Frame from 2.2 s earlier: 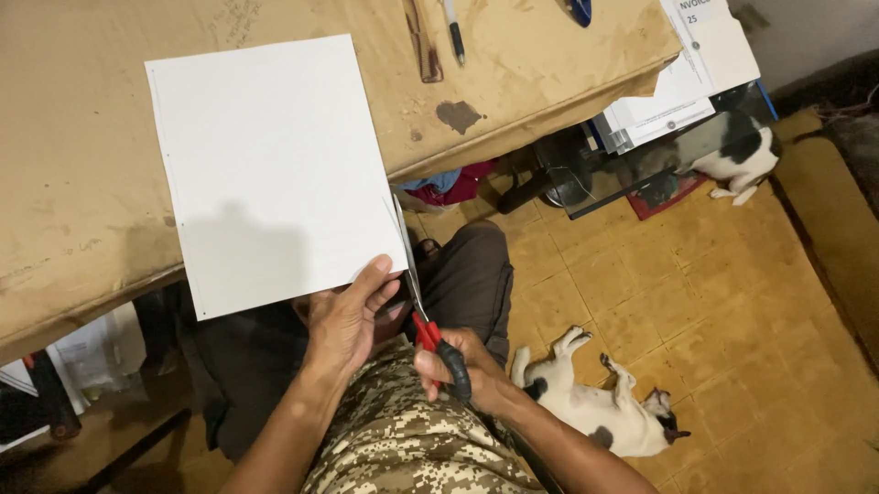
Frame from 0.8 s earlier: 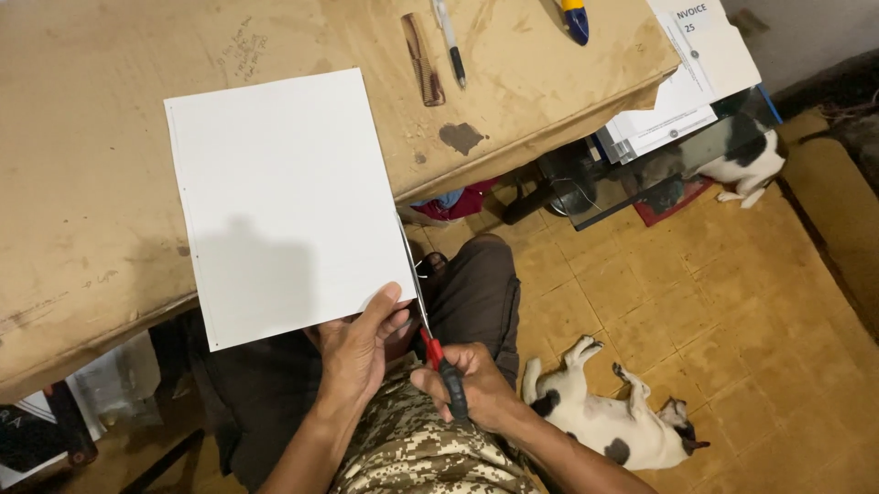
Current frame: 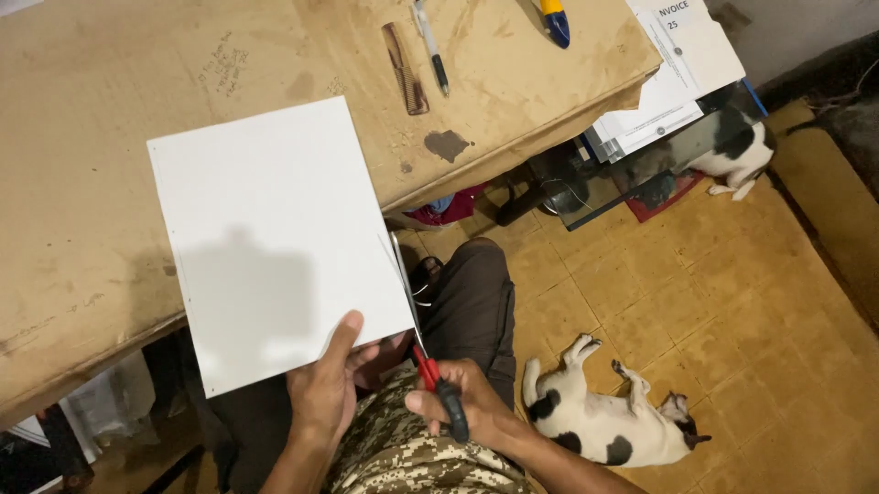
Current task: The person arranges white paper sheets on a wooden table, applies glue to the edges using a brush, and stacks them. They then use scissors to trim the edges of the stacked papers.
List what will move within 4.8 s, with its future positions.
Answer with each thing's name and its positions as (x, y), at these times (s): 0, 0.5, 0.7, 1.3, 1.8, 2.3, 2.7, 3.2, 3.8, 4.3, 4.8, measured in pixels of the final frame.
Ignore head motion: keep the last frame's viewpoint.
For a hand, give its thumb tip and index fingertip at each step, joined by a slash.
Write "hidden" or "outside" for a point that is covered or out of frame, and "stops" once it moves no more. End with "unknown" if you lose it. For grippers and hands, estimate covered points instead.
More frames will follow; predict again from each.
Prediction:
stack of white paper sheets: (277, 240) (276, 239) (277, 239) (276, 240) (282, 263) (281, 263) (283, 293) (288, 318) (286, 316) (271, 329) (284, 329)
scissors with red and black handles: (426, 368) (438, 379) (435, 377) (437, 375) (432, 373) (463, 393) (426, 360) (427, 368) (433, 383) (425, 387) (413, 345)
left hand: (356, 317)/(343, 307) (361, 314)/(359, 309) (360, 315)/(361, 317) (361, 321)/(360, 324) (364, 338)/(347, 321) (365, 339)/(367, 335) (361, 364)/(376, 353) (375, 393)/(339, 367) (369, 389)/(353, 372) (356, 408)/(339, 384) (365, 429)/(369, 406)
right hand: (407, 398)/(422, 404) (423, 409)/(439, 420) (413, 405)/(440, 414) (417, 406)/(441, 412) (409, 396)/(436, 412) (449, 423)/(466, 438) (413, 400)/(422, 403) (412, 393)/(403, 402) (417, 418)/(408, 409) (409, 412)/(418, 428) (393, 379)/(393, 377)

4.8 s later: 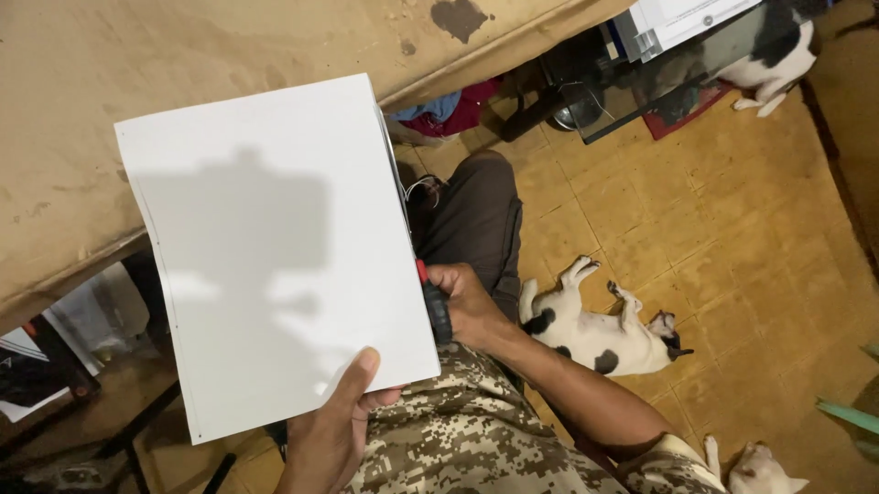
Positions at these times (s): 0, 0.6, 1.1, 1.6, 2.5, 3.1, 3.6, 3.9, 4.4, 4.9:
stack of white paper sheets: (279, 252) (282, 258) (280, 284) (242, 253) (155, 160) (170, 164) (169, 165) (164, 160) (172, 150) (188, 183)
scissors with red and black handles: (422, 270) (429, 287) (420, 274) (433, 262) (439, 297) (414, 301) (410, 299) (413, 301) (422, 305) (421, 309)
left hand: (375, 356)/(376, 332) (375, 346)/(375, 326) (384, 360)/(348, 306) (273, 383)/(265, 357) (320, 208)/(307, 181) (347, 224)/(335, 215) (348, 223)/(349, 224) (344, 219)/(334, 205) (298, 208)/(292, 206) (319, 245)/(316, 244)
right hand: (402, 306)/(401, 303) (412, 320)/(408, 312) (398, 303)/(402, 309) (416, 286)/(433, 314) (425, 332)/(435, 334) (405, 331)/(410, 346) (388, 329)/(411, 338) (386, 329)/(418, 347) (403, 340)/(420, 348) (397, 342)/(418, 353)

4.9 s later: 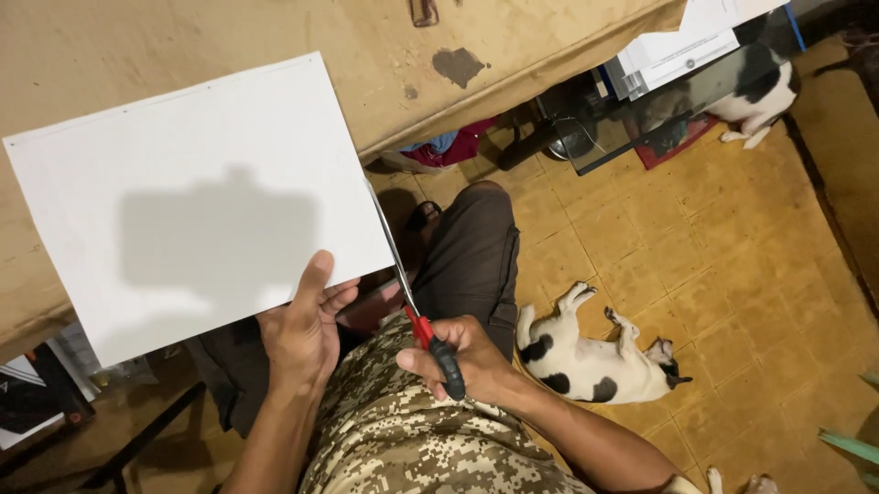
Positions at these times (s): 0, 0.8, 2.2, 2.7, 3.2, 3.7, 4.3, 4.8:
stack of white paper sheets: (205, 206) (209, 206) (232, 252) (231, 256) (248, 272) (248, 272) (251, 297) (236, 268)
scissors with red and black handles: (422, 328) (430, 334) (422, 328) (424, 332) (425, 313) (434, 311) (420, 305) (443, 289)
left hand: (325, 266)/(321, 265) (334, 264)/(322, 311) (349, 306)/(350, 312) (346, 307)/(352, 307) (357, 330)/(368, 316) (359, 335)/(366, 320) (360, 352)/(350, 334) (338, 350)/(350, 334)
right hand: (398, 360)/(418, 371) (417, 370)/(430, 380) (402, 361)/(424, 372) (400, 358)/(427, 374) (406, 347)/(398, 339) (417, 349)/(432, 356) (402, 336)/(394, 334) (421, 311)/(435, 325)

